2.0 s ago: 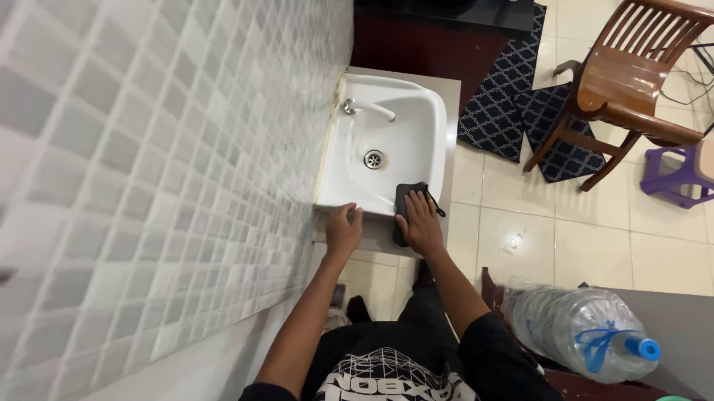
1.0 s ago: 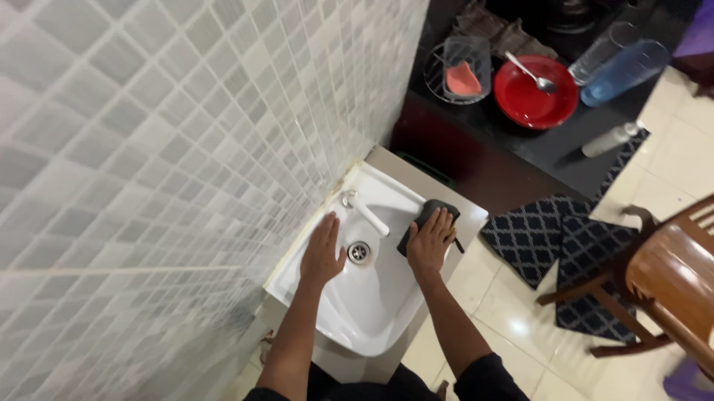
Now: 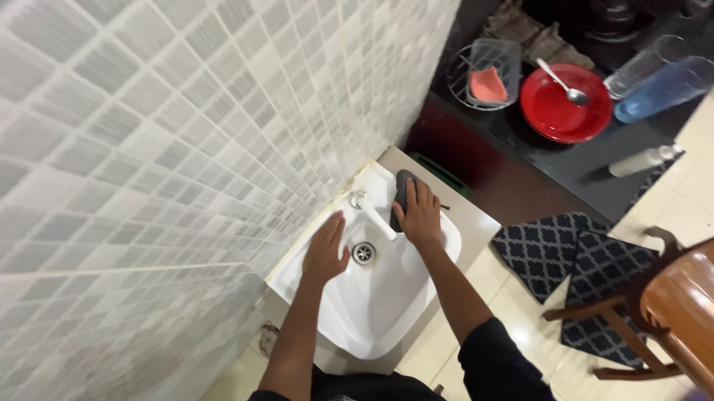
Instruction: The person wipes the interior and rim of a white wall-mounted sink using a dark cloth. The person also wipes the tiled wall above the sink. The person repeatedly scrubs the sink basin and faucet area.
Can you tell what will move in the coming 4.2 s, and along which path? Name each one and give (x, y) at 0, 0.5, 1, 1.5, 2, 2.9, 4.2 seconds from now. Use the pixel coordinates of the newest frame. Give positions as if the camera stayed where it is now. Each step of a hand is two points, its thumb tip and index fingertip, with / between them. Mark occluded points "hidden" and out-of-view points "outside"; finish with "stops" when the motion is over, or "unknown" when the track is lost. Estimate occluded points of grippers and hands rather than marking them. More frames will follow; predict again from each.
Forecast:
dark gray and yellow cloth: (405, 197) (443, 253) (414, 199) (408, 199) (425, 280) (338, 346) (282, 328)
left hand: (345, 248)/(342, 218) (344, 249)/(342, 220) (346, 249)/(344, 221) (344, 246)/(340, 218) (341, 261)/(332, 227) (284, 359)/(284, 332) (262, 360)/(271, 330)
right hand: (394, 204)/(411, 180) (440, 252)/(469, 245) (387, 220)/(408, 193) (402, 222)/(410, 190) (418, 273)/(449, 285) (321, 356)/(348, 338) (268, 350)/(280, 322)

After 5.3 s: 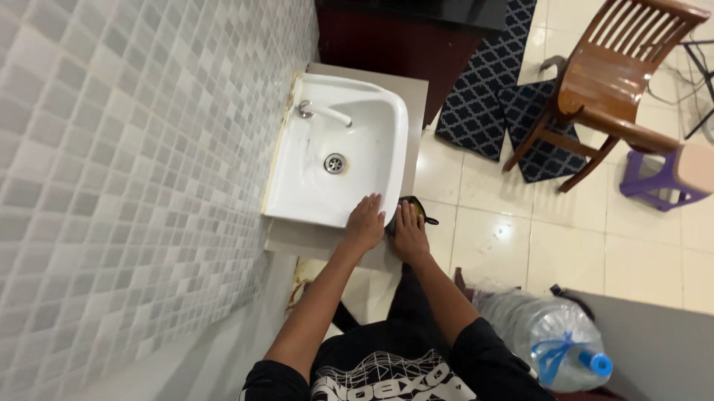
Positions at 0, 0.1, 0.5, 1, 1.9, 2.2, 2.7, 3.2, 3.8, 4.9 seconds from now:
dark gray and yellow cloth: (408, 213) (408, 197) (420, 114) (420, 95) (371, 60) (329, 53) (353, 41) (345, 66) (328, 65) (338, 108)
left hand: (384, 213)/(378, 196) (385, 199)/(376, 181) (399, 161)/(377, 150) (400, 154)/(374, 150) (378, 74)/(359, 91) (373, 65)/(355, 83) (375, 70)/(356, 87) (376, 71)/(358, 83) (374, 73)/(357, 83) (363, 147)/(349, 159)
right hand: (388, 232)/(401, 206) (391, 220)/(401, 192) (412, 140)/(413, 110) (419, 115)/(412, 91) (384, 78)/(365, 62) (346, 71)/(321, 57) (343, 30)/(345, 37) (334, 59)/(341, 50) (317, 60)/(321, 47) (361, 129)/(336, 120)

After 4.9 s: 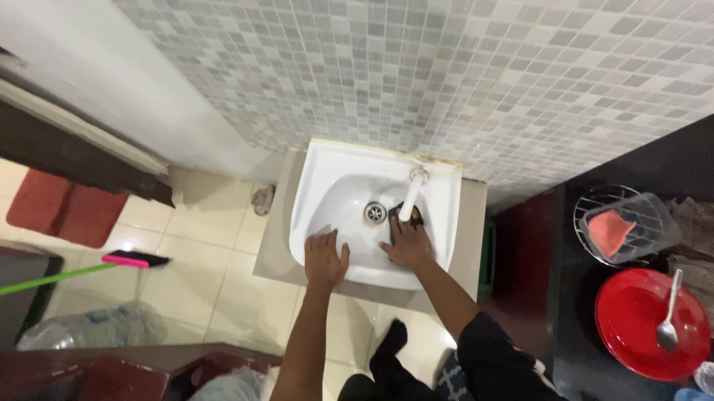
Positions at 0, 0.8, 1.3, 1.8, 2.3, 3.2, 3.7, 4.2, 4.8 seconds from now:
dark gray and yellow cloth: (405, 219) (389, 268) (348, 264) (419, 236) (379, 222) (320, 216) (381, 171) (327, 181) (332, 268)
left hand: (344, 244)/(333, 230) (330, 267)/(329, 250) (309, 218)/(308, 199) (320, 213)/(318, 192) (320, 211)/(319, 189) (305, 202)/(313, 186) (310, 211)/(313, 184) (298, 195)/(300, 181) (320, 245)/(321, 226)
right hand: (380, 244)/(395, 218) (369, 263)/(385, 259) (330, 264)/(347, 257) (399, 241)/(419, 215) (354, 225)/(386, 209) (322, 201)/(322, 199) (399, 170)/(397, 181) (335, 172)/(350, 181) (316, 287)/(329, 261)

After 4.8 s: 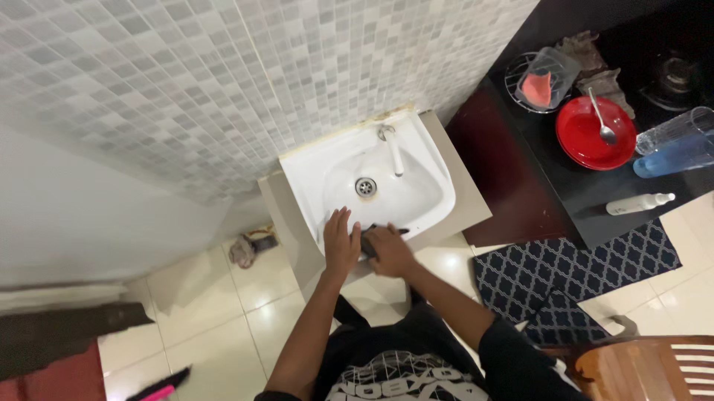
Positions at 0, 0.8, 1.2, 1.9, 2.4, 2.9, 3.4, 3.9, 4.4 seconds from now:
dark gray and yellow cloth: (375, 239) (407, 220) (471, 176) (452, 138) (436, 119) (468, 168) (426, 153) (408, 121) (444, 178)
left hand: (357, 225)/(348, 210) (379, 221)/(377, 231) (411, 207)/(399, 202) (440, 174)/(420, 171) (438, 174)/(421, 171) (430, 186)/(423, 184) (400, 205)/(393, 206) (404, 202)/(389, 205) (376, 215)/(356, 204)
right hand: (374, 262)/(368, 237) (414, 246)/(400, 219) (466, 176)/(476, 161) (444, 156)/(446, 135) (430, 149)/(428, 124) (477, 157)/(468, 162) (430, 148)/(441, 140) (411, 118)/(424, 106) (428, 193)/(443, 162)

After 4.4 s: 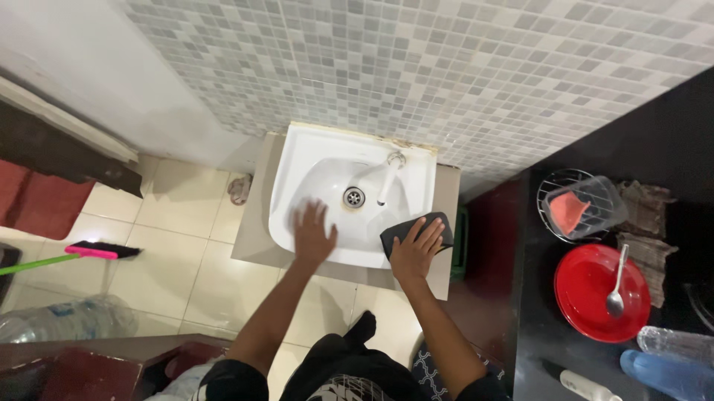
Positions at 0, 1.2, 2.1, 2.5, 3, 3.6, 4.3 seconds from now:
dark gray and yellow cloth: (416, 235) (392, 202) (363, 247) (288, 233) (250, 224) (263, 192) (271, 175)
left hand: (333, 227)/(323, 206) (317, 207)/(299, 184) (297, 269)/(287, 247) (261, 245)/(275, 249) (237, 228)/(233, 229) (267, 204)/(265, 189) (274, 188)/(273, 169)
right hand: (394, 239)/(425, 219) (372, 215)/(387, 192) (344, 257)/(353, 235) (272, 244)/(282, 223) (275, 213)/(282, 194) (276, 206)/(291, 202) (276, 205)/(292, 210)

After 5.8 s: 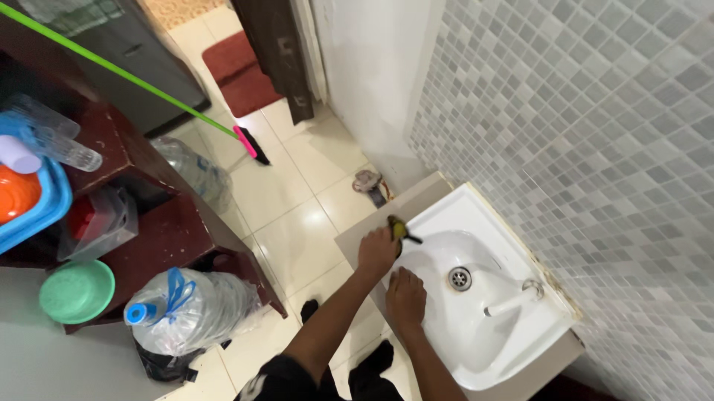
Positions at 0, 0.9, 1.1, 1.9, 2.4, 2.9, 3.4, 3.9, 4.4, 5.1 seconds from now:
dark gray and yellow cloth: (394, 234) (409, 226) (419, 220) (389, 227) (425, 195) (384, 230) (420, 208) (421, 197) (389, 224) (393, 219)
left hand: (396, 240)/(387, 236) (414, 234)/(404, 226) (424, 230)/(414, 223) (392, 236)/(386, 228) (434, 204)/(424, 199) (383, 239)/(386, 218) (410, 218)/(425, 200) (418, 213)/(438, 207) (375, 239)/(390, 245) (374, 210)/(408, 205)
right hand: (395, 274)/(398, 269) (403, 273)/(403, 273) (403, 270)/(404, 271) (397, 257)/(400, 260) (391, 264)/(397, 268) (392, 261)/(398, 262) (392, 264)/(402, 262) (382, 254)/(396, 256) (395, 254)/(392, 259) (390, 232)/(382, 238)

